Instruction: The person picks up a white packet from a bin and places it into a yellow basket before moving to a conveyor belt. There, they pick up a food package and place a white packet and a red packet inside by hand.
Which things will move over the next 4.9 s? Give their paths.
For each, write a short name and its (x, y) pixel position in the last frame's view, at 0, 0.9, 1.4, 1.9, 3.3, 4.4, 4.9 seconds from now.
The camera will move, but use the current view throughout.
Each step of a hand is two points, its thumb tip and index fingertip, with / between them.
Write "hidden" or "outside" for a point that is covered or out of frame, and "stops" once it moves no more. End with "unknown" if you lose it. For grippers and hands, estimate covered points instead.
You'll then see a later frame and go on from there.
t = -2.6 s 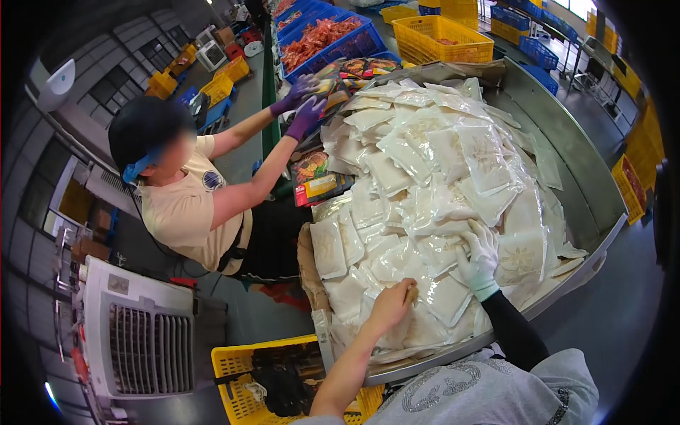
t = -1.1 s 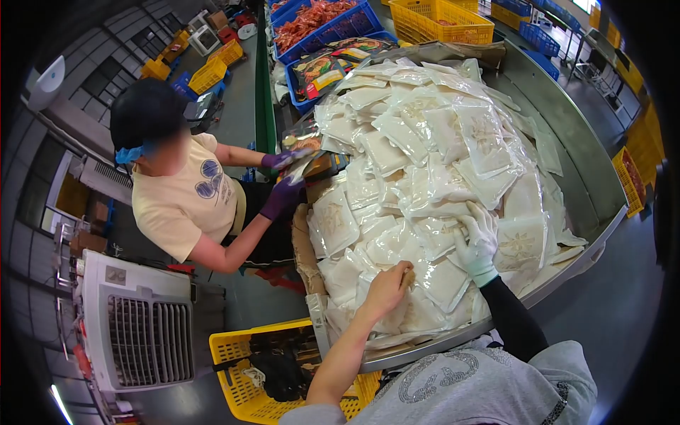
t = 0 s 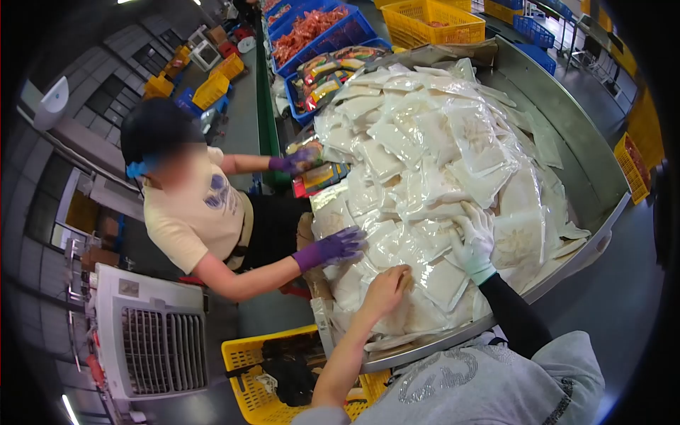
left hand: (407, 277)/(407, 268) (415, 418)/(417, 412) outside outside (202, 343)/(205, 344) (204, 179)/(205, 182) (225, 158)/(225, 160)
right hand: (455, 230)/(456, 219) (448, 234)/(451, 221) (337, 369)/(349, 352) (344, 350)/(355, 341) (243, 374)/(247, 369) (208, 185)/(213, 188) (232, 126)/(237, 128)

